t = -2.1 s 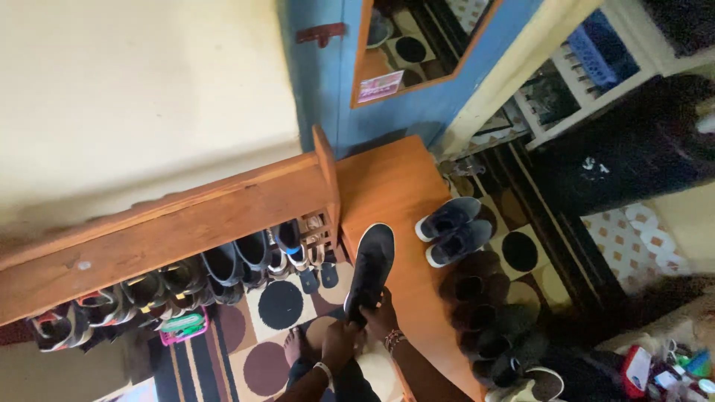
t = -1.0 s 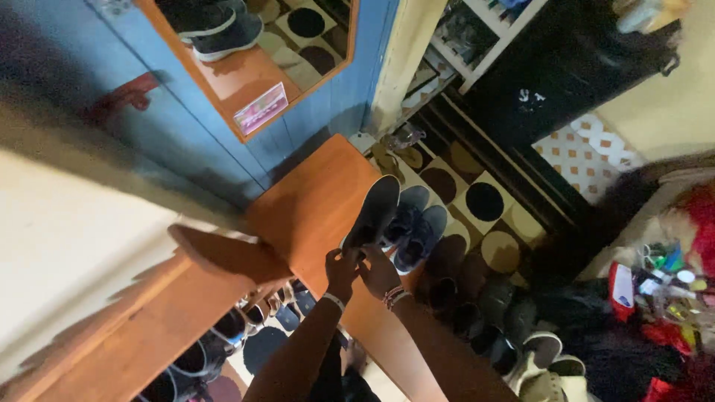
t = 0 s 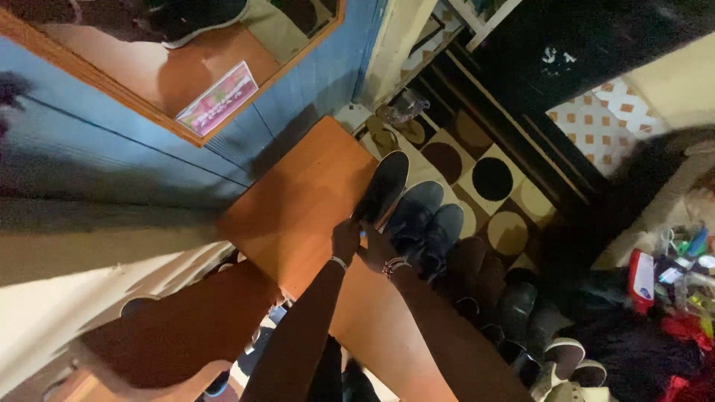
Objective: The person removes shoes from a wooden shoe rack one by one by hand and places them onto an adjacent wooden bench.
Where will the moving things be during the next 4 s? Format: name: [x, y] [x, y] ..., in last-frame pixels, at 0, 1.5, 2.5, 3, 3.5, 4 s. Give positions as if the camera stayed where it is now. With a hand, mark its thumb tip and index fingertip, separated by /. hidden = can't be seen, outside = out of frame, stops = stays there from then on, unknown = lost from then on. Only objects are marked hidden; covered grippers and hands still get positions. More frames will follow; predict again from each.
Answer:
black slip-on shoe with blue heel: [382, 191] [368, 180] stops
black slip-on shoe with blue heel: [198, 330] [198, 330] [236, 352] outside [250, 362] [295, 222]
left hand: [359, 221]/[359, 226] [224, 331]/[226, 323] [249, 401]/[251, 392] outside outside/[251, 375] [259, 338]/[252, 303]
right hand: [355, 247]/[361, 218] [224, 368]/[236, 375] outside/[226, 399] outside outside/[257, 385] [288, 266]/[290, 249]

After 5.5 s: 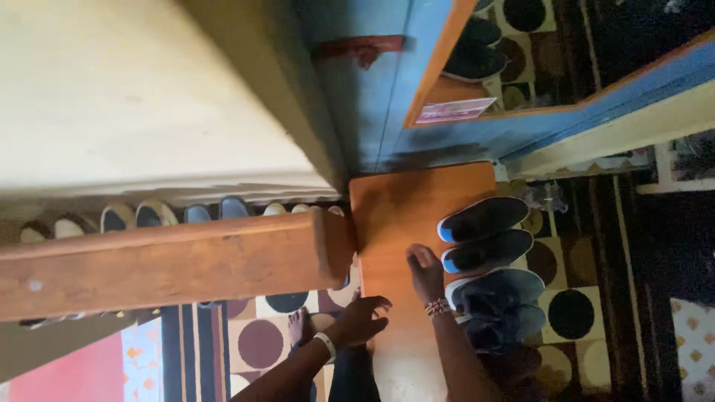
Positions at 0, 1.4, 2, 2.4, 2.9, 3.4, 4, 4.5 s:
grey laced loafer: hidden [244, 281] [217, 317] [211, 365] [267, 396] [338, 374] [424, 290] [446, 228]
left hand: [386, 320]/[389, 305] [262, 293]/[264, 279] [241, 357]/[244, 338] outside/[235, 393] outside/[269, 393] [310, 395]/[325, 370] [373, 356]/[387, 315] [400, 319]/[405, 288]
right hand: [409, 255]/[412, 247] [246, 310]/[251, 285] [245, 346]/[245, 310] outside/[253, 363] outside/[284, 395] [314, 399]/[332, 363] [384, 324]/[399, 321] [413, 268]/[420, 261]

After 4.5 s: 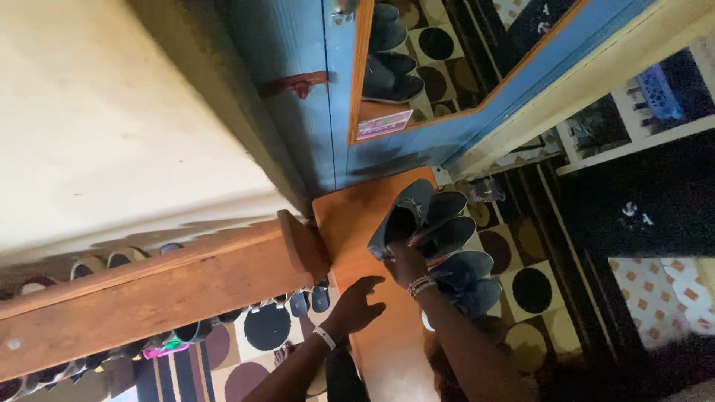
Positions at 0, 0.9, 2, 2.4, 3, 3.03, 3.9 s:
grey laced loafer: [403, 218] [422, 182] stops
left hand: [382, 307]/[381, 279] [401, 259]/[399, 245] [343, 313]/[341, 300] [299, 334]/[300, 321] [232, 334]/[211, 313] [233, 336]/[214, 314] [209, 357]/[209, 352]
right hand: [385, 262]/[390, 254] [399, 209]/[403, 208] [370, 268]/[366, 266] [329, 300]/[321, 300] [230, 336]/[228, 338] [228, 338]/[227, 340] [226, 376]/[229, 374]

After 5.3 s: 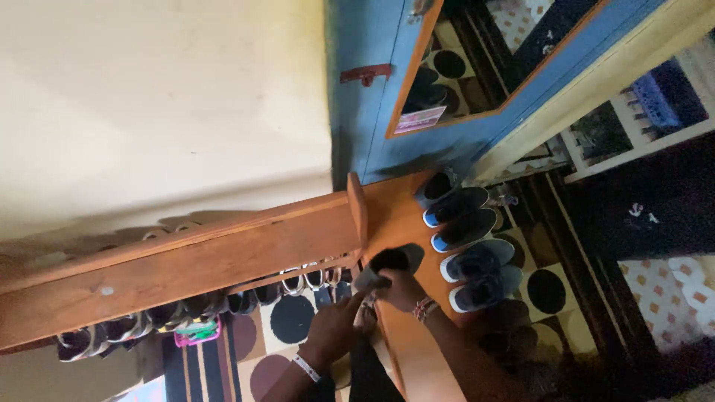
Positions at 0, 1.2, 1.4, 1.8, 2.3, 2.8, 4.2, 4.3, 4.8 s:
grey laced loafer: [390, 266] [391, 183] [390, 185] [387, 185] [384, 184] [404, 180] stops
black and cream sneaker: [204, 306] hidden hidden hidden hidden hidden [212, 291] stops
left hand: [363, 326]/[365, 287] [371, 300]/[365, 289] [372, 302]/[366, 293] [371, 303]/[369, 289] [370, 314]/[367, 300] [362, 306]/[364, 289] [228, 270]/[222, 263] [228, 261]/[224, 255] [231, 279]/[231, 276]
right hand: [373, 293]/[379, 274] [360, 205]/[360, 201] [357, 208]/[356, 200] [358, 213]/[354, 197] [360, 210]/[353, 203] [376, 215]/[374, 197] [265, 313]/[266, 314] [265, 316]/[266, 316] [260, 321]/[262, 322]

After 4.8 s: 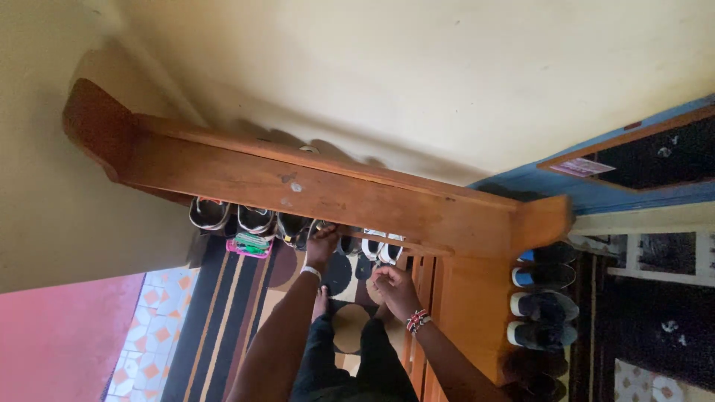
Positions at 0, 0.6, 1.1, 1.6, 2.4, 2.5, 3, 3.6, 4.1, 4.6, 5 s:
black and cream sneaker: [324, 231] [376, 263] [425, 290] [477, 301] [532, 310] [538, 310] [562, 305] [602, 318] [587, 321] [588, 323] [605, 315]
left hand: [342, 227]/[340, 224] [346, 276]/[345, 279] [386, 296]/[378, 289] [418, 299]/[422, 296] [471, 317]/[474, 307] [475, 316]/[477, 307] [514, 313]/[505, 305] [544, 336]/[536, 307] [524, 313]/[512, 304] [511, 331]/[525, 304] [526, 326]/[547, 311]
right hand: [376, 277]/[372, 278] [365, 289]/[369, 273] [391, 305]/[400, 280] [426, 309]/[439, 294] [479, 321]/[494, 315] [484, 321]/[500, 317] [509, 313]/[509, 320] [539, 328]/[527, 320] [531, 320]/[519, 326] [541, 326]/[523, 324] [519, 320]/[529, 322]

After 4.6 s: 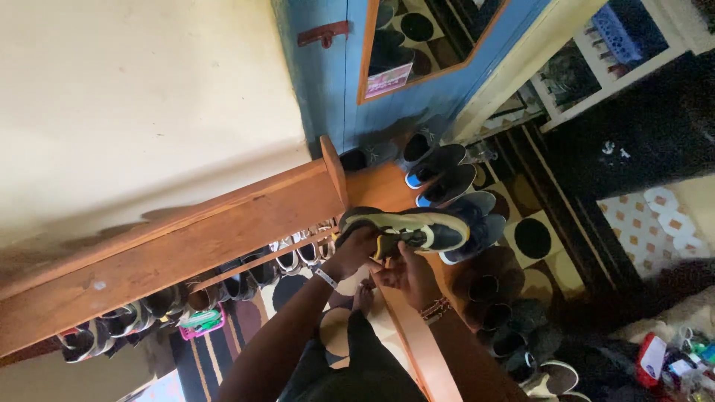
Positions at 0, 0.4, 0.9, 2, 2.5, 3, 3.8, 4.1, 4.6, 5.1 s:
black and cream sneaker: [403, 231] [415, 213] [405, 210] [374, 182] [368, 177] [369, 170] [368, 167] [368, 167] [368, 167] hidden
left hand: [384, 269]/[388, 234] [394, 256]/[403, 230] [403, 257]/[401, 235] [381, 211]/[365, 198] [365, 237]/[357, 232] [362, 242]/[356, 239] [323, 275]/[323, 269] [298, 293]/[298, 286] [235, 310]/[242, 305] [168, 274]/[176, 274]
right hand: [404, 247]/[391, 256] [388, 254]/[400, 248] [395, 254]/[397, 251] [362, 211]/[372, 207] [354, 195]/[362, 187] [350, 178]/[353, 179] [357, 251]/[355, 255] [331, 259]/[329, 263] [269, 288]/[268, 291] [226, 311]/[227, 312]

